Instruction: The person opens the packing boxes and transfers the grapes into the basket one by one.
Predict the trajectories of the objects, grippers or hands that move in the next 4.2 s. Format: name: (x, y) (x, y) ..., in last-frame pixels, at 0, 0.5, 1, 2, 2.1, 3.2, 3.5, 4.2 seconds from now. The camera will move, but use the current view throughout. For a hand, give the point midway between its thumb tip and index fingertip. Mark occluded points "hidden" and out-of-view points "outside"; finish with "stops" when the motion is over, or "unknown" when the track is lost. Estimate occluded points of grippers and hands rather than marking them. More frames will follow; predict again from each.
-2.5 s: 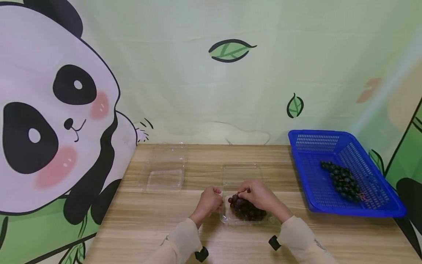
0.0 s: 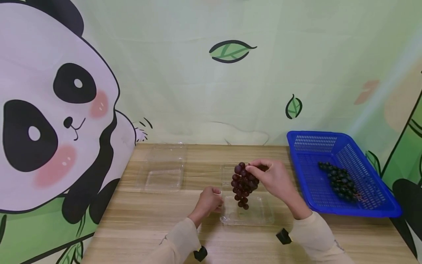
bunch of red grapes: (245, 183) (244, 179) (245, 175) (256, 172) (258, 172) (287, 170) (297, 170) (320, 167)
right hand: (242, 165) (242, 160) (242, 154) (252, 152) (254, 152) (287, 148) (296, 147) (321, 146)

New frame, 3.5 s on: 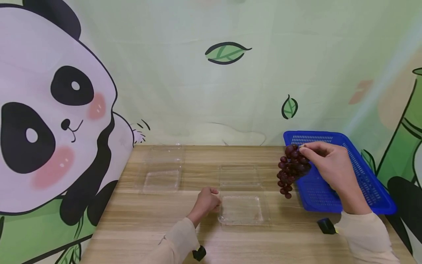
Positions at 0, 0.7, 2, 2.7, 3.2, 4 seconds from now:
bunch of red grapes: (292, 169) (316, 165) (345, 173) (347, 174) (341, 170) (333, 158)
right hand: (292, 147) (315, 145) (349, 151) (350, 152) (343, 150) (333, 140)

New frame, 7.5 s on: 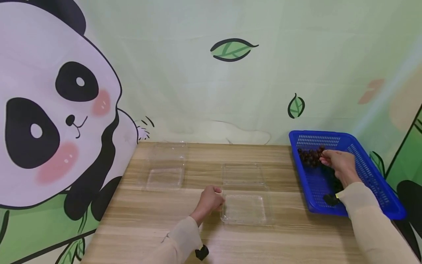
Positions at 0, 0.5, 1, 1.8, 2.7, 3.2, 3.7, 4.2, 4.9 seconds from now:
bunch of red grapes: (312, 158) (312, 161) (312, 165) (312, 169) stops
right hand: (312, 150) (314, 154) (314, 160) (313, 170) (314, 181) (312, 187) (314, 189) (315, 190) (312, 182)

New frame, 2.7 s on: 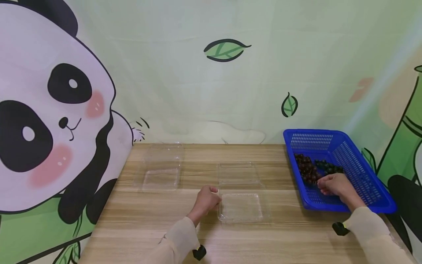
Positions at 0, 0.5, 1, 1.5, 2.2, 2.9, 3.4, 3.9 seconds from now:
clear plastic clamshell box: (239, 193) (239, 193) (239, 193) (240, 192) (240, 190) (238, 186) (235, 181) (232, 177)
left hand: (216, 191) (216, 192) (216, 192) (217, 191) (216, 189) (215, 184) (212, 180) (210, 176)
right hand: (309, 179) (307, 184) (308, 186) (309, 187) (306, 180) (300, 175) (295, 176) (292, 176)

